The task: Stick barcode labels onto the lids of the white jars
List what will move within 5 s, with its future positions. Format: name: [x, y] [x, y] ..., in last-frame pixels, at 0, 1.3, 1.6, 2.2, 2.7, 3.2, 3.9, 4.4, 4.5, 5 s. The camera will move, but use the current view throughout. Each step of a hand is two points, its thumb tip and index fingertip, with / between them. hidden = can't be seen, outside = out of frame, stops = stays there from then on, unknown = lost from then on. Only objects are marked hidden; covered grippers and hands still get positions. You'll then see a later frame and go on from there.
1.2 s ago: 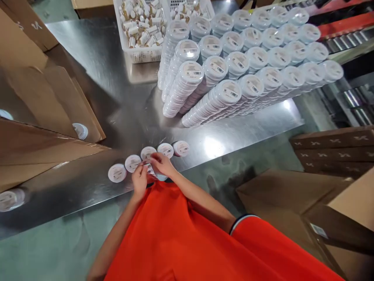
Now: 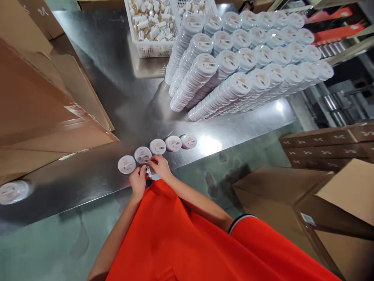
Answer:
strip of barcode labels: [150, 172] [150, 175] [143, 169] [141, 176] [135, 184] [137, 185] [137, 185] [135, 183] [136, 183] [138, 186]
left hand: [145, 165]/[145, 174] [148, 168]/[149, 173] [140, 167]/[142, 165] [139, 173]/[139, 177] [134, 178]/[134, 182] [134, 178]/[134, 171] [133, 178]/[134, 172] [133, 177]/[134, 177] [133, 177]/[134, 177] [134, 182]/[135, 183]
right hand: [149, 160]/[149, 162] [150, 152]/[149, 153] [143, 168]/[142, 162] [138, 173]/[141, 173] [134, 162]/[135, 164] [132, 163]/[133, 165] [130, 161]/[134, 158] [153, 149]/[151, 145] [171, 145]/[171, 139] [177, 146]/[178, 137]

